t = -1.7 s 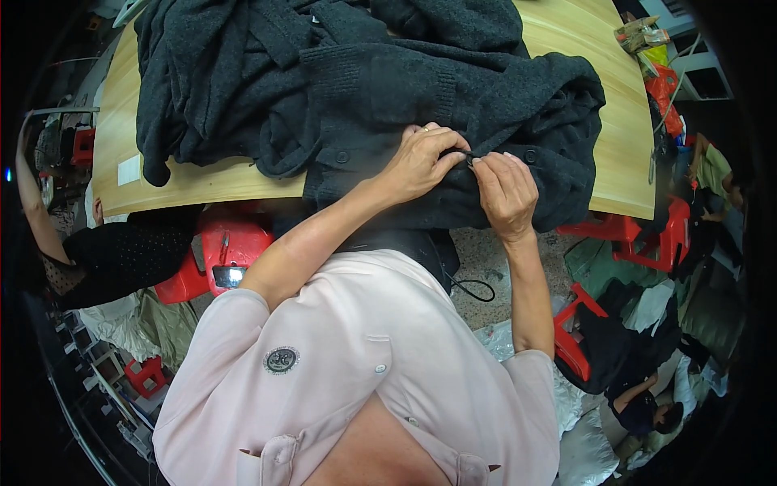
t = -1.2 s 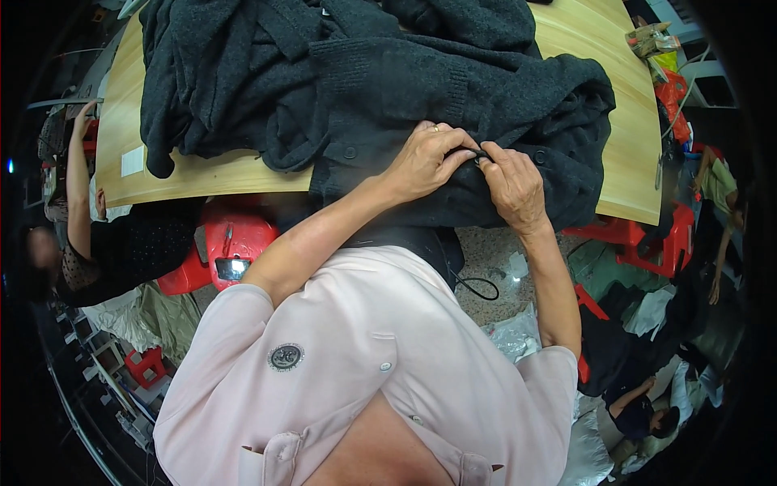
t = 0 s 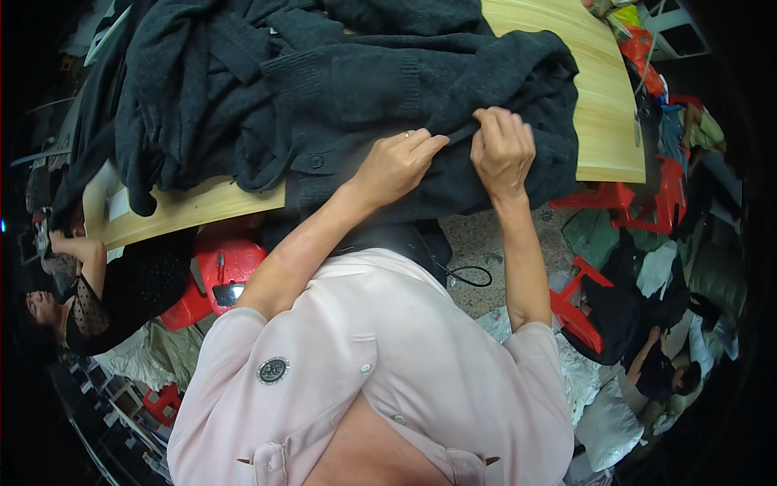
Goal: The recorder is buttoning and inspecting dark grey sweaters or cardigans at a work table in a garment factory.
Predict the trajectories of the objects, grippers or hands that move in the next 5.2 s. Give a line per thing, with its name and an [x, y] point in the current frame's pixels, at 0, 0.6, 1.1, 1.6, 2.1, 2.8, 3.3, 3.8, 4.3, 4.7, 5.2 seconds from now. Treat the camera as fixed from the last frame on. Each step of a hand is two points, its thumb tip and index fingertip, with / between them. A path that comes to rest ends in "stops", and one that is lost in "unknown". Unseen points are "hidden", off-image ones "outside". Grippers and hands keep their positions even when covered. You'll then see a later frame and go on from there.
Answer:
left hand: [427, 152]/[443, 142] [430, 153]/[446, 134] [444, 155]/[448, 143] [477, 129]/[482, 119] [501, 129]/[497, 121] [500, 150]/[500, 137] [493, 136]/[493, 133] [495, 135]/[495, 132] [485, 164]/[497, 146] [494, 171]/[507, 143] [491, 158]/[497, 138]
right hand: [485, 121]/[481, 115] [491, 101]/[481, 89] [528, 132]/[521, 127] [507, 147]/[510, 138] [511, 146]/[512, 139] [507, 147]/[511, 150] [507, 146]/[509, 146] [503, 146]/[503, 147] [510, 148]/[510, 142] [523, 123]/[573, 128] [509, 148]/[507, 139]

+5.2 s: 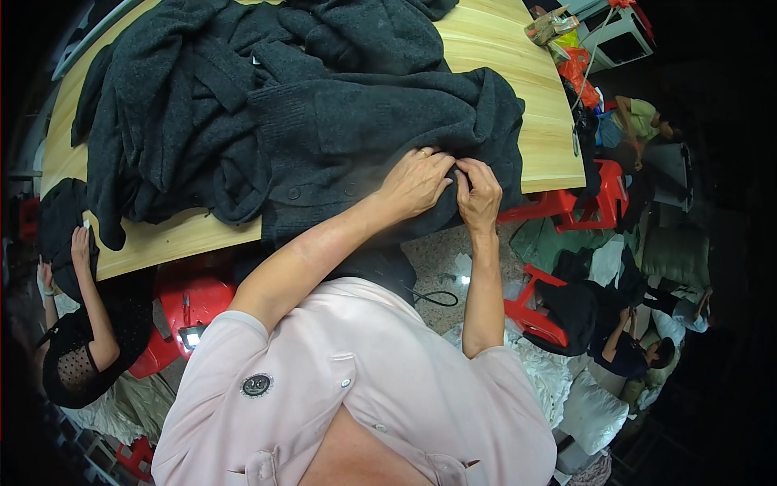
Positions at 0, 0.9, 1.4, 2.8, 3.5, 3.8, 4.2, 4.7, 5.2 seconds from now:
dark grey buttoned cardigan: [388, 140] [386, 141] [382, 133] [34, 234] [74, 176] stops
dark grey cardigan with white tag: hidden hidden [76, 113] [76, 113] [76, 113] [85, 69] hidden [199, 116] [381, 127]
left hand: [447, 181]/[452, 163] [449, 210]/[451, 167] [464, 236]/[458, 130] unknown
right hand: [461, 171]/[460, 163] [493, 158]/[517, 154] [560, 156]/[570, 156] [212, 185]/[198, 136] [229, 155]/[207, 142] [233, 154]/[213, 142] [239, 170]/[213, 137] [346, 86]/[344, 70] [506, 110]/[508, 109]

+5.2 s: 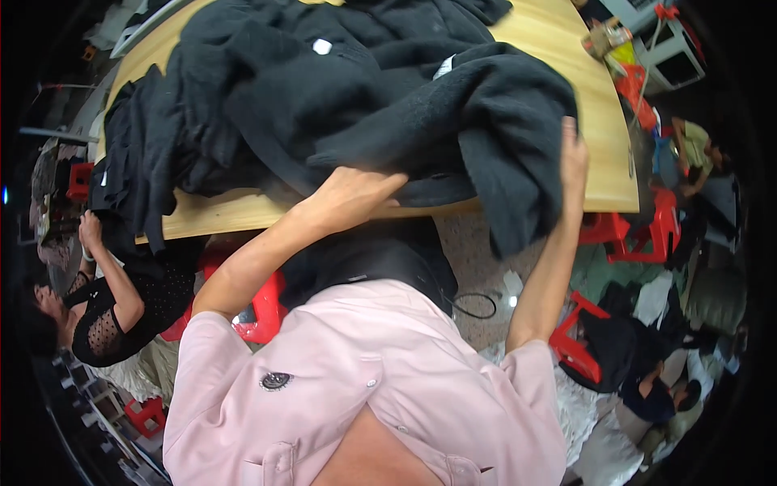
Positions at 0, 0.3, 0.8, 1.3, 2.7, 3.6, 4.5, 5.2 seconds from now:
dark grey cardigan with white tag: [431, 128] [432, 142] [449, 150] [466, 145] [466, 145] [460, 146] [457, 127] [431, 126]
left hand: [388, 203]/[382, 182] [391, 208]/[390, 198] [397, 163]/[398, 134] outside [336, 123]/[363, 100] [361, 171]/[363, 154] [422, 222]/[410, 176] [363, 169]/[356, 160]
right hand: [557, 118]/[560, 119] [505, 198]/[530, 165] [628, 174]/[616, 164] [622, 150]/[626, 148] [567, 177]/[573, 167] [576, 154]/[590, 151] [527, 163]/[529, 163] [384, 188]/[378, 174]

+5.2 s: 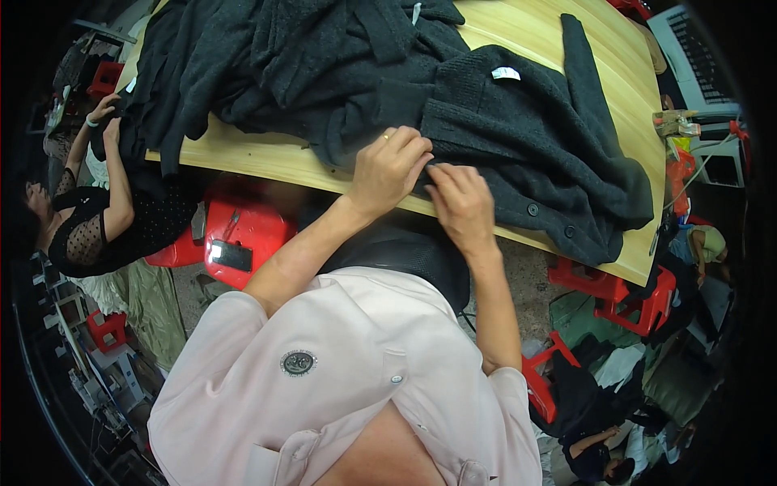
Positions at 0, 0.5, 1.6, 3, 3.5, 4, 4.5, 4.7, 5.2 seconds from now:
left hand: [426, 158]/[425, 147] [434, 132]/[442, 124] [428, 185]/[428, 174] [424, 178]/[434, 169] [460, 178]/[471, 171] [471, 175]/[477, 171] [468, 190]/[469, 185] stops
right hand: [439, 185]/[440, 170] [418, 183]/[421, 172] [440, 189]/[440, 180] [498, 172]/[500, 156] [466, 214]/[475, 197] [473, 209]/[474, 195] [479, 208]/[480, 202] [477, 210]/[479, 204] [483, 205]/[485, 202]

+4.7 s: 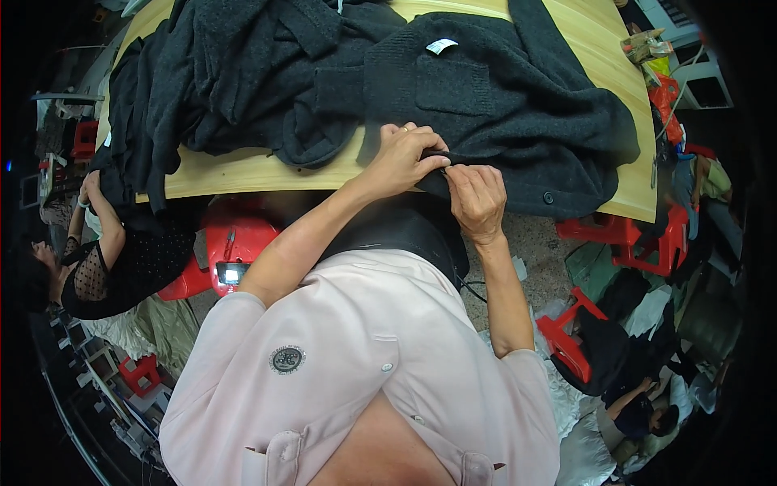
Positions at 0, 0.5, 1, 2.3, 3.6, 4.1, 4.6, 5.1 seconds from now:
left hand: [441, 161]/[439, 154] [442, 161]/[441, 156] [441, 174]/[438, 161] [428, 163]/[434, 156] [479, 183]/[493, 173] [494, 172]/[499, 167] [497, 170]/[497, 165] [494, 182]/[499, 168]
right hand: [452, 175]/[451, 168] [457, 168]/[457, 165] [458, 167]/[460, 172] [477, 172]/[477, 156] [498, 195]/[503, 185] [502, 186]/[506, 179] stops

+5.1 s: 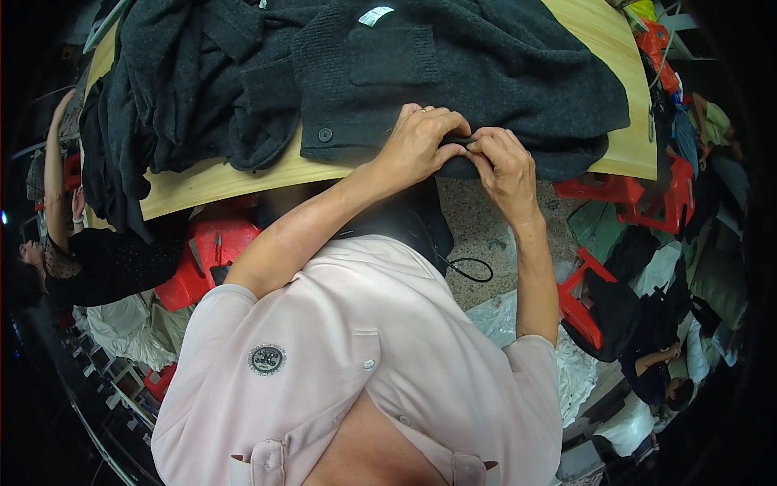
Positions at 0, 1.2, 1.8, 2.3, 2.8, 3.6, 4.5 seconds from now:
dark grey cardigan with white tag: [452, 75] [454, 74] [455, 79] [456, 83] [456, 77] [481, 70] [467, 69]
left hand: [461, 150]/[464, 135] [454, 149]/[458, 144] [445, 172]/[460, 151] [492, 162]/[496, 148] [507, 146]/[512, 140] [504, 148]/[504, 143] [497, 153]/[502, 150]
right hand: [474, 153]/[478, 147] [478, 151]/[475, 134] [524, 138]/[520, 123] [548, 162]/[550, 152] [521, 165]/[526, 156] [513, 163]/[518, 160] [511, 169]/[515, 174]

